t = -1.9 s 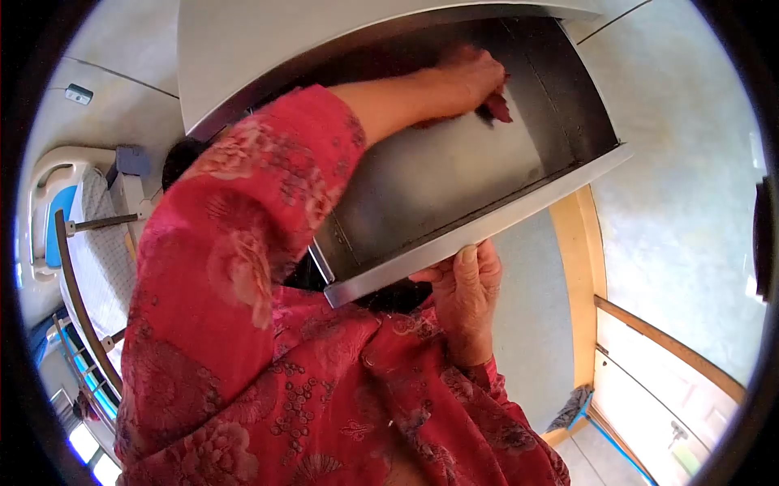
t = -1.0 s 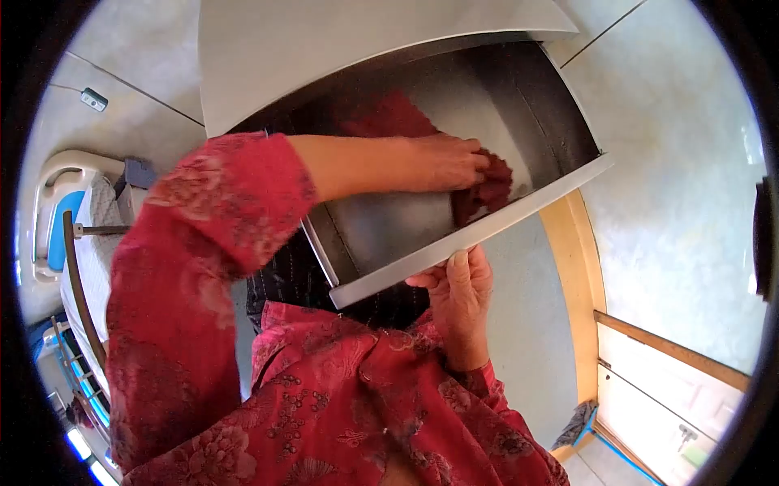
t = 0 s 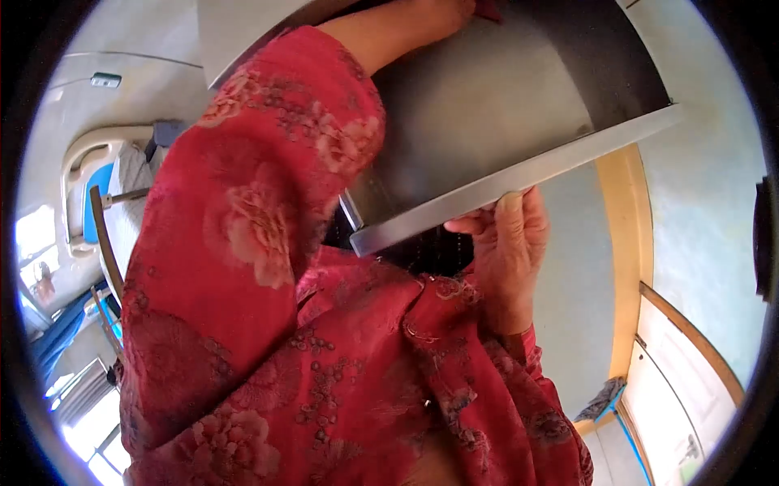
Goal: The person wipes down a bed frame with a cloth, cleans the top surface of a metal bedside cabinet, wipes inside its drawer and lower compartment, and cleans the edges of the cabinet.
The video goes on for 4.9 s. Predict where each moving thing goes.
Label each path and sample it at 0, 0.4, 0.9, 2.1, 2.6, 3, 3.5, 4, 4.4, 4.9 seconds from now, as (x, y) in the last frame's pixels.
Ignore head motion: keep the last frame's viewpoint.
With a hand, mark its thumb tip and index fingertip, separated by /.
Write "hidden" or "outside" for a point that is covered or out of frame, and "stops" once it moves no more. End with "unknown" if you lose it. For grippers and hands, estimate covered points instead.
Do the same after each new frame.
red cleaning cloth: (482, 10) (378, 115) (435, 192) (500, 126) (430, 74) (514, 18) (576, 115) (426, 180) (370, 138) (408, 25)
metal cabinet drawer: (487, 103) (468, 109) (478, 90) (483, 82) (496, 86) (532, 69) (516, 69) (482, 100) (477, 107) (517, 85)
left hand: (448, 9)/outside (383, 103)/(366, 91) (460, 222)/(481, 206) (482, 153)/(522, 157) (428, 77)/(440, 70) (511, 6)/outside (589, 117)/(603, 115) (437, 192)/(462, 188) (388, 186)/(400, 172) (391, 48)/(404, 25)
right hand: (512, 190)/(489, 165) (521, 212)/(491, 198) (521, 210)/(493, 193) (525, 208)/(495, 192) (527, 211)/(495, 192) (532, 196)/(502, 173) (522, 190)/(497, 169) (522, 214)/(492, 195) (521, 211)/(490, 197) (534, 193)/(502, 178)

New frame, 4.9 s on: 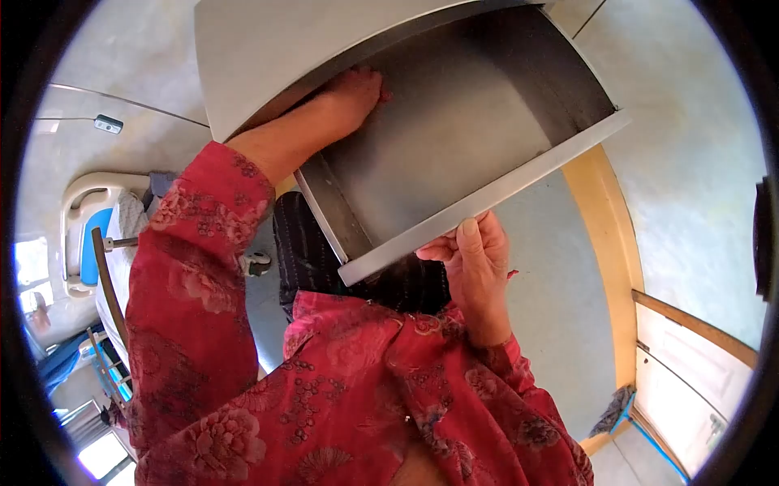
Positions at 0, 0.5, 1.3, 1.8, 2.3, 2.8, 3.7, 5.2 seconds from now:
red cleaning cloth: (371, 87) (452, 47) (488, 122) (386, 101) (456, 66) (505, 155) (375, 234) (629, 119)
metal cabinet drawer: (448, 134) (478, 119) (454, 124) (432, 140) (456, 130) (440, 138) (419, 162) (525, 104)
left hand: (358, 110)/(368, 87) (459, 45)/(458, 36) (508, 167)/(535, 158) (393, 103)/(403, 81) (453, 75)/(473, 33) (486, 190)/(510, 184) (382, 238)/(393, 216) (621, 153)/(630, 141)
right hand: (471, 217)/(446, 210) (481, 213)/(456, 207) (467, 219)/(444, 212) (464, 227)/(440, 222) (469, 223)/(445, 211) (465, 220)/(442, 212) (465, 238)/(440, 233) (504, 227)/(484, 204)

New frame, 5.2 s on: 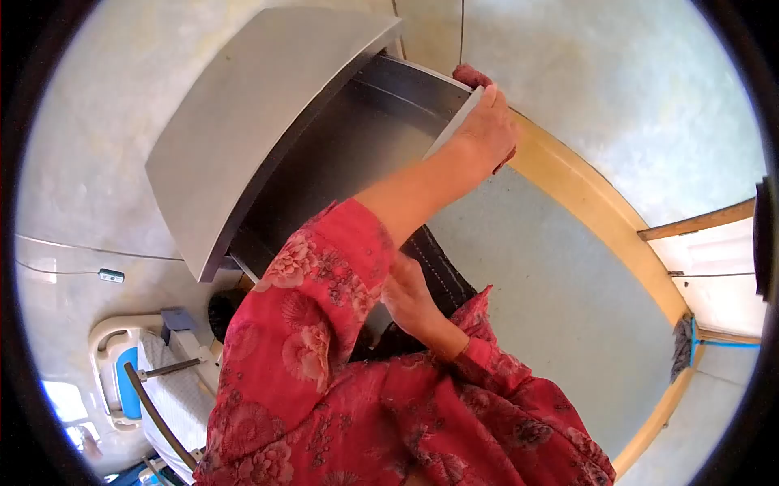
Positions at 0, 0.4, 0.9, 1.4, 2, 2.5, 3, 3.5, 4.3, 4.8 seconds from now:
red cleaning cloth: (484, 103) (486, 157) (422, 249) (344, 334) (293, 346) (316, 345) (324, 344) (262, 245) (330, 202) (241, 242)
metal cabinet drawer: (359, 168) (347, 182) (332, 206) (318, 223) (292, 224) (274, 196) (281, 199) (296, 183) stops
left hand: (493, 137)/(497, 120) (467, 183)/(474, 163) (404, 278)/(404, 266) (334, 364)/(332, 350) (291, 353)/(269, 352) (312, 361)/(302, 353) (317, 355)/(306, 348) (275, 277)/(271, 266) (322, 230)/(326, 219) (218, 244)/(219, 219)
right hand: (374, 266)/(357, 256) (365, 272)/(354, 258) (361, 321)/(357, 303) (381, 298)/(378, 303) (317, 252)/(312, 257) (263, 205)/(264, 217) (257, 196)/(256, 203) (372, 283)/(370, 286) (393, 290)/(392, 295) (337, 285)/(339, 281)

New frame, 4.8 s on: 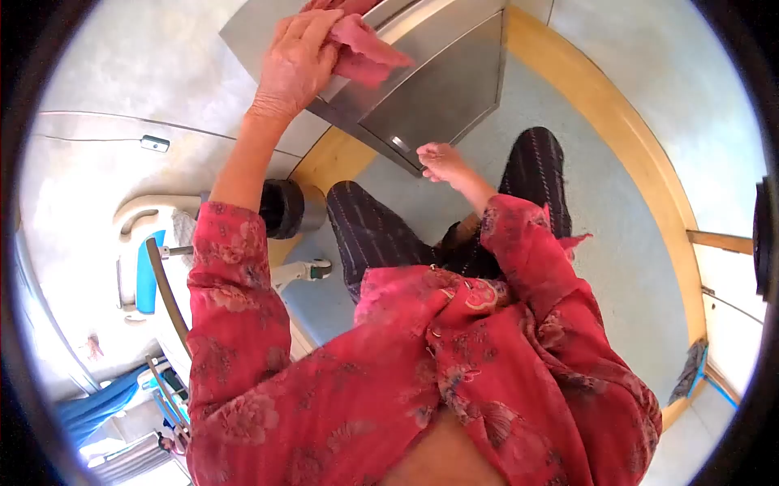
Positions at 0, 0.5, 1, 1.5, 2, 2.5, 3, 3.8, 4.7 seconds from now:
red cleaning cloth: (355, 43) (350, 39) (352, 43) (358, 41) (511, 168) (567, 181) (550, 80) (552, 73) (537, 37)
metal cabinet door: (441, 97) (446, 90) (442, 98) (471, 99) (492, 105) (520, 102) (529, 119) stops
left hand: (325, 42)/(341, 12) (319, 34)/(334, 7) (318, 37)/(333, 10) (321, 37)/(335, 9) (498, 182)/(511, 167) (564, 174)/(572, 164) (542, 71)/(546, 63) (548, 71)/(547, 61) (531, 31)/(530, 22)
right hand: (419, 156)/(419, 155) (391, 138)/(394, 135) (396, 140)/(397, 139) (443, 168)/(447, 168) (490, 181)/(485, 172) (572, 173)/(559, 155) (582, 176)/(595, 159) (591, 173)/(601, 166) (600, 175)/(607, 168)

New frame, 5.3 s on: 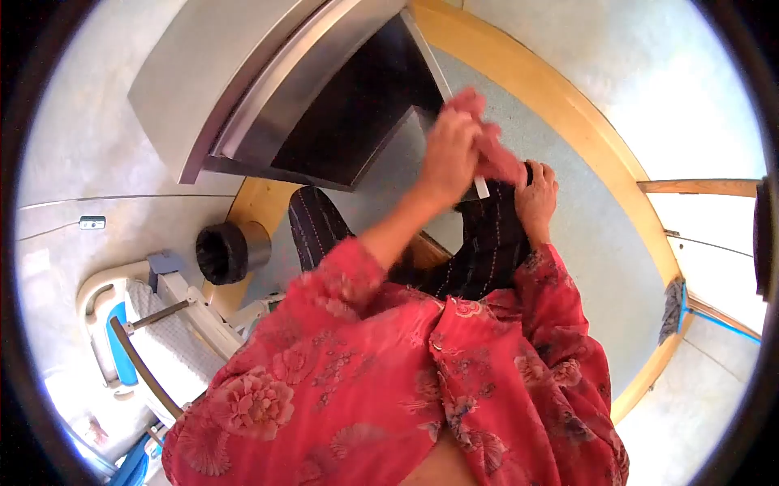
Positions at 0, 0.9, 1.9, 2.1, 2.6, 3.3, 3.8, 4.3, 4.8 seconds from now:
red cleaning cloth: (484, 136) (433, 29) (473, 90) (438, 37) (482, 115) (453, 54) (442, 38) (490, 161) (474, 92)
left hand: (473, 145)/(476, 131) (429, 27)/(425, 15) (459, 88)/(462, 76) (433, 34)/(428, 23) (473, 119)/(479, 109) (443, 54)/(446, 44) (437, 40)/(435, 32) (481, 171)/(487, 155) (464, 93)/(466, 81)
right hand: (522, 172)/(530, 162) (535, 170)/(541, 163) (542, 174)/(548, 167) (544, 172)/(549, 167) (540, 172)/(546, 167) (547, 171)/(553, 164) (546, 171)/(552, 166) (538, 174)/(545, 168) (548, 176)/(554, 170)

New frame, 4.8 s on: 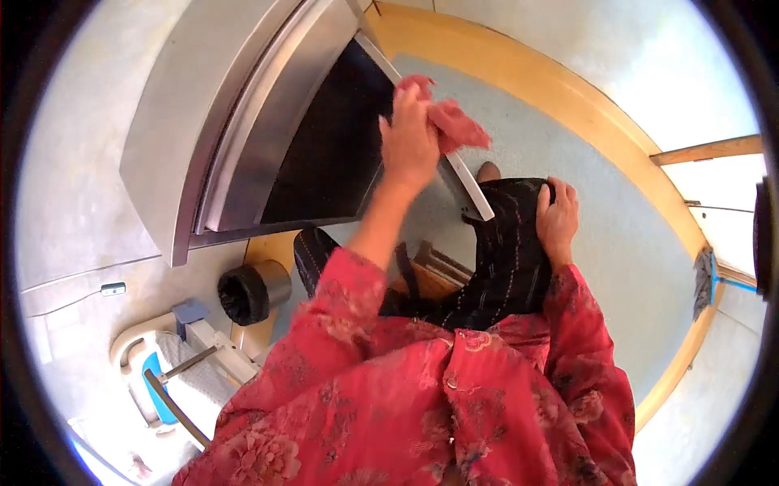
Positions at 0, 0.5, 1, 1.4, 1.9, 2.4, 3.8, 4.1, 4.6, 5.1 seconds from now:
red cleaning cloth: (443, 117) (391, 48) (442, 145) (466, 221) (438, 238) (431, 207) (440, 230) (439, 205) (437, 203) (432, 195)
metal cabinet door: (431, 143) (431, 143) (431, 143) (431, 143) (431, 143) (417, 135) (426, 147) (430, 150) (426, 144) (424, 144)
left hand: (431, 120)/(432, 106) (376, 47)/(376, 35) (432, 153)/(437, 136) (457, 243)/(462, 224) (443, 261)/(432, 231) (434, 222)/(417, 192) (456, 227)/(447, 229) (464, 226)/(454, 230) (463, 222)/(455, 228) (459, 221)/(451, 226)
right hand: (546, 188)/(552, 180) (540, 183)/(546, 174) (532, 189)/(540, 180) (520, 193)/(523, 181) (426, 201)/(424, 189) (405, 164)/(407, 162) (440, 215)/(435, 208) (413, 166)/(410, 164) (415, 166)/(411, 165) (412, 159)/(406, 159)

